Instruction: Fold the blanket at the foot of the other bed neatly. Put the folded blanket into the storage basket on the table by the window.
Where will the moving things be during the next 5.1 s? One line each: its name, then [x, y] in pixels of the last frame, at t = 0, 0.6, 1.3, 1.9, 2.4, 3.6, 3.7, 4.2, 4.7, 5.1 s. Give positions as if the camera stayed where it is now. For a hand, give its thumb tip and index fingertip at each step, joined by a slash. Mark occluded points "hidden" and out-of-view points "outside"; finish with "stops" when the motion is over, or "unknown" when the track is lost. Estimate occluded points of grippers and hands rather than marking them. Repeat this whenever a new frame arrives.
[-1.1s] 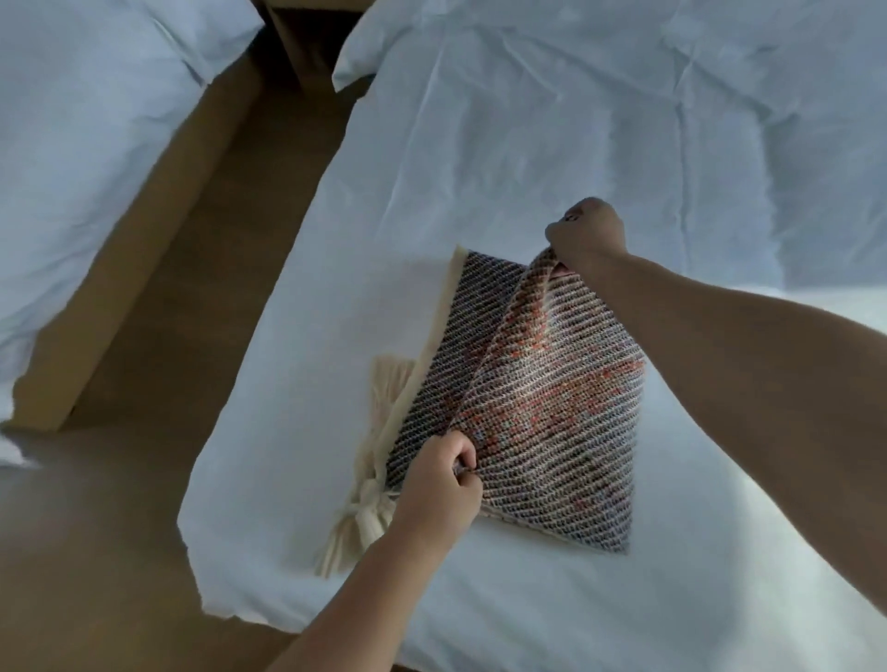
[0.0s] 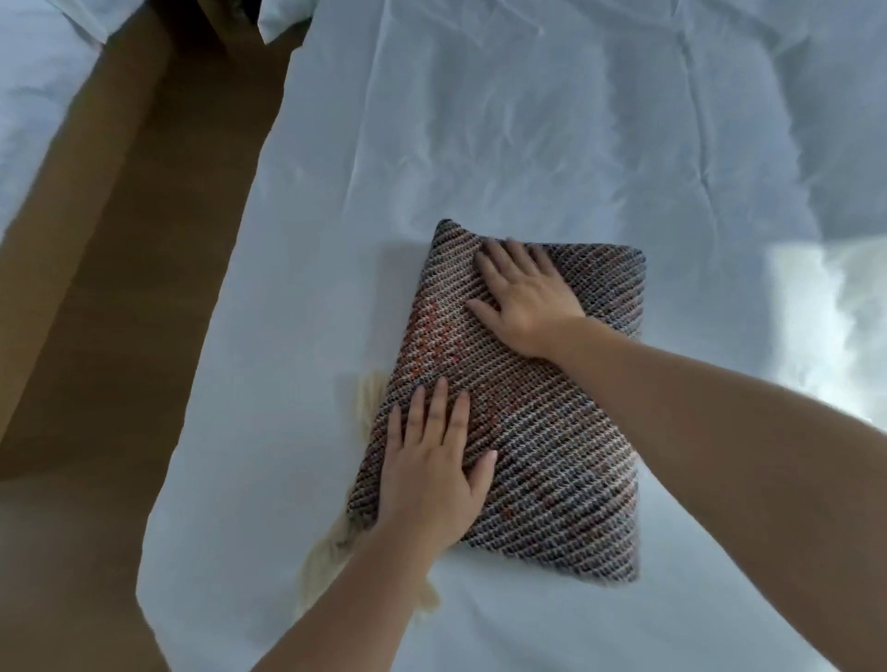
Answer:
woven patterned blanket with tassels: [513, 405] [519, 394] [514, 395] [782, 393] hidden hidden hidden hidden hidden hidden
left hand: [490, 445]/[457, 392] [471, 378]/[436, 329] [461, 344]/[449, 343] [686, 272]/[672, 245] unknown
right hand: [473, 297]/[486, 247] [541, 468]/[561, 412] [592, 353]/[605, 342] outside unknown

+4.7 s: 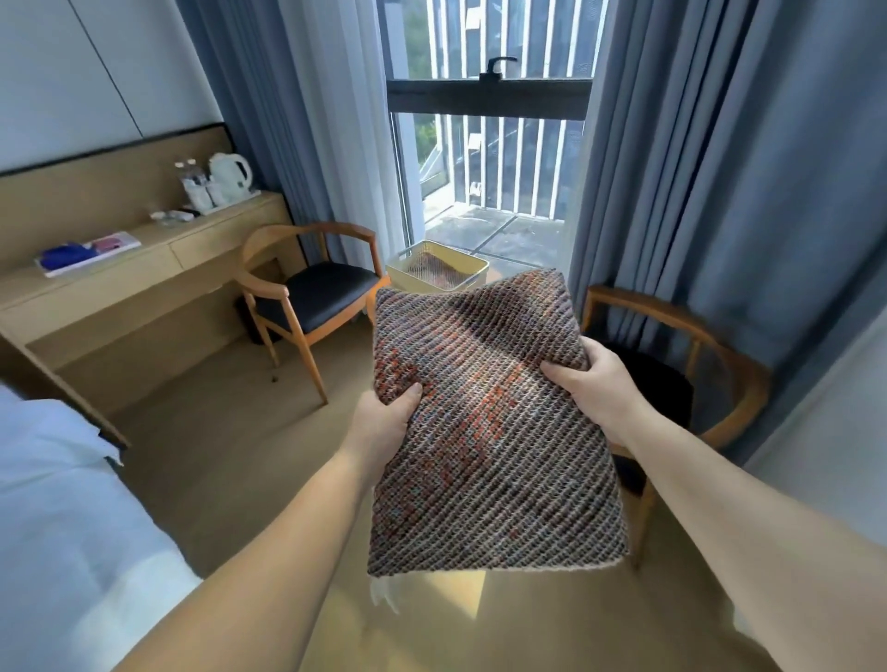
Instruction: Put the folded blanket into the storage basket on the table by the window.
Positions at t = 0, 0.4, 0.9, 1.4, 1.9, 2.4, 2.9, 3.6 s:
woven patterned blanket with tassels: [488, 427] [445, 323] [422, 245] [448, 194] [458, 180] [443, 229] [441, 265] [439, 267]
left hand: [426, 380]/[418, 379] [398, 299]/[393, 301] [386, 222]/[382, 223] [418, 171]/[413, 183] [433, 167]/[430, 179] [421, 228]/[417, 240] [417, 259]/[402, 270] [442, 269]/[423, 269]
right hand: [537, 362]/[541, 343] [478, 280]/[480, 271] [453, 213]/[455, 206] [472, 170]/[474, 165] [476, 160]/[477, 155] [447, 207]/[447, 204] [438, 246]/[436, 245] [450, 262]/[451, 259]

